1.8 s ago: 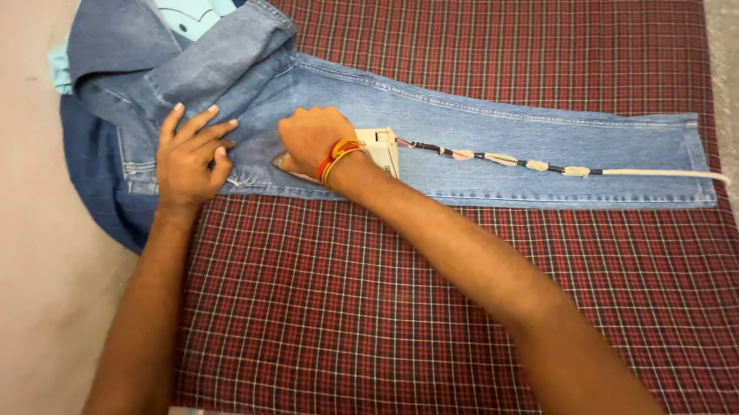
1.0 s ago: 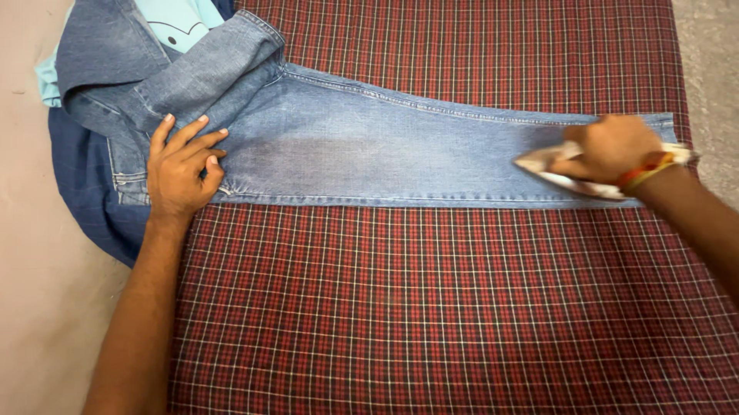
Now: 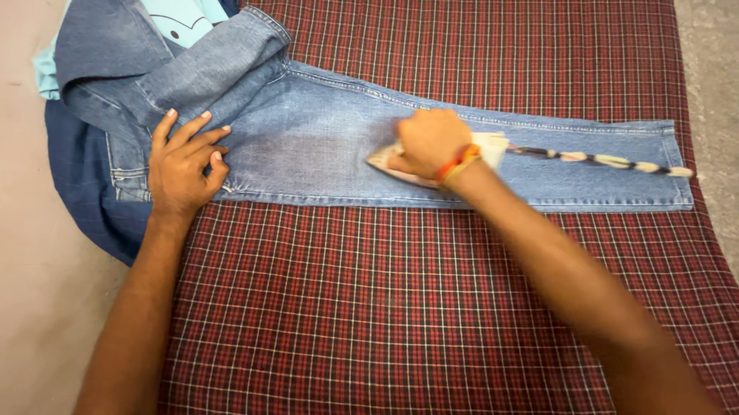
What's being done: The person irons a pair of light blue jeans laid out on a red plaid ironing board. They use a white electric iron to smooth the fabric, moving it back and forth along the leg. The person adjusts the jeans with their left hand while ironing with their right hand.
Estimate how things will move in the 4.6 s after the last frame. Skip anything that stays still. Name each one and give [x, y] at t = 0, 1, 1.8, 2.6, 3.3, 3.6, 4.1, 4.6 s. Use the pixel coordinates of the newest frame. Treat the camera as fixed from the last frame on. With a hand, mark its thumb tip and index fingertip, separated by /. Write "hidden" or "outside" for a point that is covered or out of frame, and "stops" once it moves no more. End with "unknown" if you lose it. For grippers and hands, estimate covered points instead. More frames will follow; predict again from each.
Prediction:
white electric iron: [439, 158] [412, 151] [640, 153] [637, 145] [565, 145] [534, 129] [472, 166] [413, 117]
right hand: [389, 164]/[415, 146] [364, 156]/[391, 138] [600, 130]/[634, 120] [598, 118]/[632, 114] [517, 135]/[549, 128] [487, 110]/[515, 100] [429, 174]/[447, 157] [355, 101]/[392, 92]

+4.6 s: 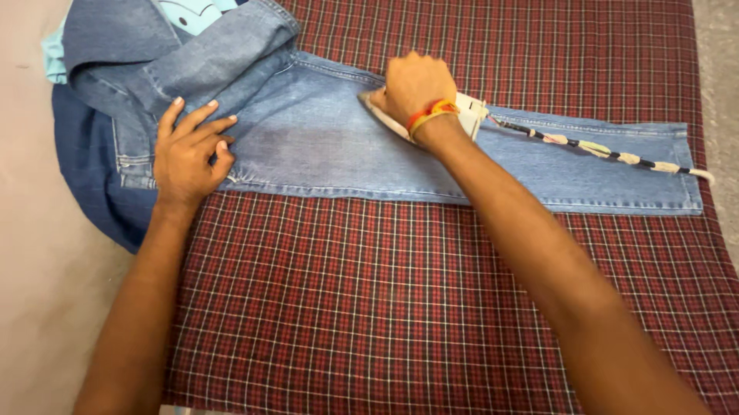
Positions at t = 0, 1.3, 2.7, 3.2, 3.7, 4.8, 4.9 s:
white electric iron: [424, 113] [362, 109] [666, 173] [557, 180] [401, 158] [538, 151] [576, 155]
right hand: [366, 95]/[403, 88] [313, 92]/[328, 82] [635, 176]/[657, 160] [507, 185]/[530, 167] [344, 155]/[371, 141] [489, 145]/[516, 129] [526, 153]/[556, 134]

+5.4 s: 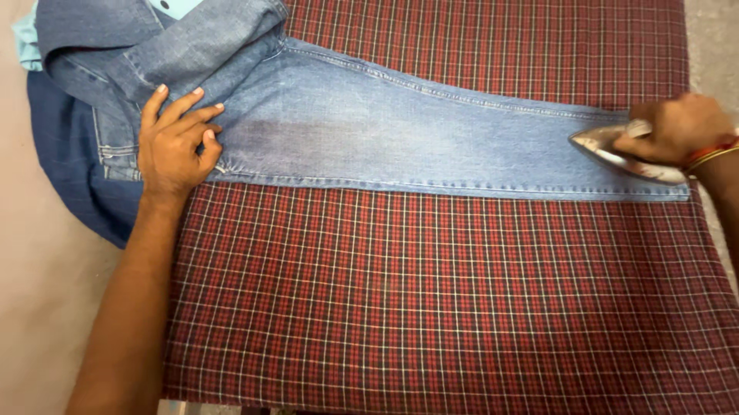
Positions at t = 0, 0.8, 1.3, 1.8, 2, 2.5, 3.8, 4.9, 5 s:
white electric iron: [650, 148] [459, 144] [367, 138] [444, 166] [515, 182] [665, 186] [457, 170] [423, 186] [451, 187]
right hand: [614, 146]/[640, 125] [410, 146]/[439, 131] [305, 137]/[333, 117] [400, 176]/[422, 158] [464, 185]/[491, 170] [636, 181]/[654, 164] [406, 170]/[435, 156] [370, 185]/[397, 168] [399, 185]/[428, 173]

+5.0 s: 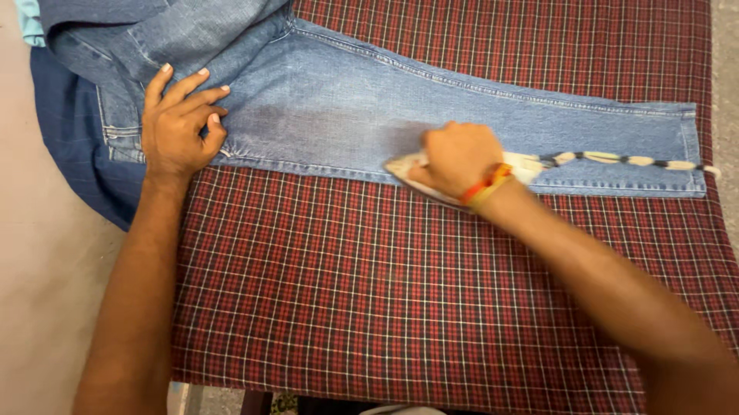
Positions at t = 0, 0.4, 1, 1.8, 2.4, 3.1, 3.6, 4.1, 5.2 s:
white electric iron: [462, 173] [535, 176] [462, 86] [426, 63] [413, 131] [361, 57] [446, 100] [637, 120] [500, 113]
right hand: [409, 170]/[439, 159] [485, 144]/[519, 137] [400, 64]/[442, 56] [365, 38]/[404, 21] [356, 120]/[385, 109] [309, 27]/[325, 12] [381, 80]/[425, 72] [595, 104]/[635, 93] [446, 86]/[485, 81]

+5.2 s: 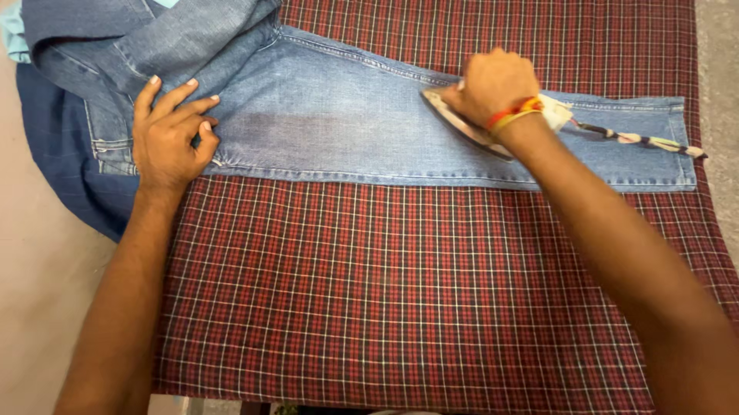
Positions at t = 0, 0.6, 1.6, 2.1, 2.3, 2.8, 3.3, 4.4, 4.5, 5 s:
white electric iron: [494, 118] [445, 94] [655, 145] [557, 148] [502, 143] [423, 139] [523, 148] [578, 148] [549, 147] [427, 116]
right hand: [439, 91]/[478, 85] [386, 64]/[428, 48] [624, 140]/[651, 129] [509, 149]/[532, 137] [453, 143]/[479, 132] [371, 136]/[399, 123] [473, 144]/[503, 138] [529, 154]/[555, 134] [496, 147]/[527, 133] [367, 98]/[408, 90]

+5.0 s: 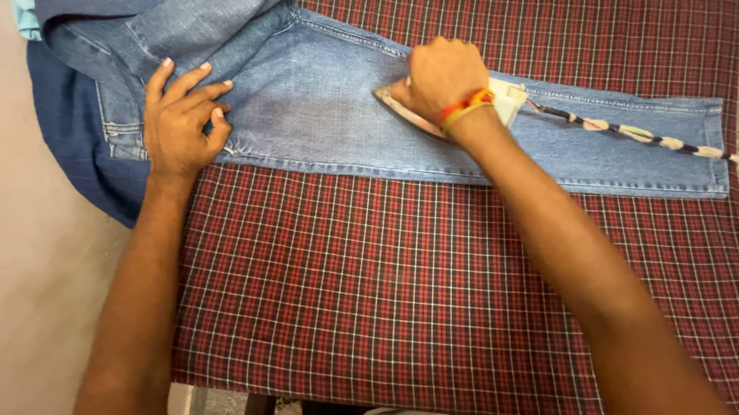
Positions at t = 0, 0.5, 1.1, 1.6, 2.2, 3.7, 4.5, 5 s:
white electric iron: [450, 106] [465, 118] [672, 137] [667, 140] [510, 118] [668, 143] [524, 141] [412, 121]
right hand: [390, 86]/[431, 79] [413, 109]/[447, 97] [636, 129]/[663, 114] [632, 138]/[660, 123] [457, 97]/[488, 92] [633, 133]/[662, 123] [474, 140]/[494, 127] [355, 97]/[385, 88]

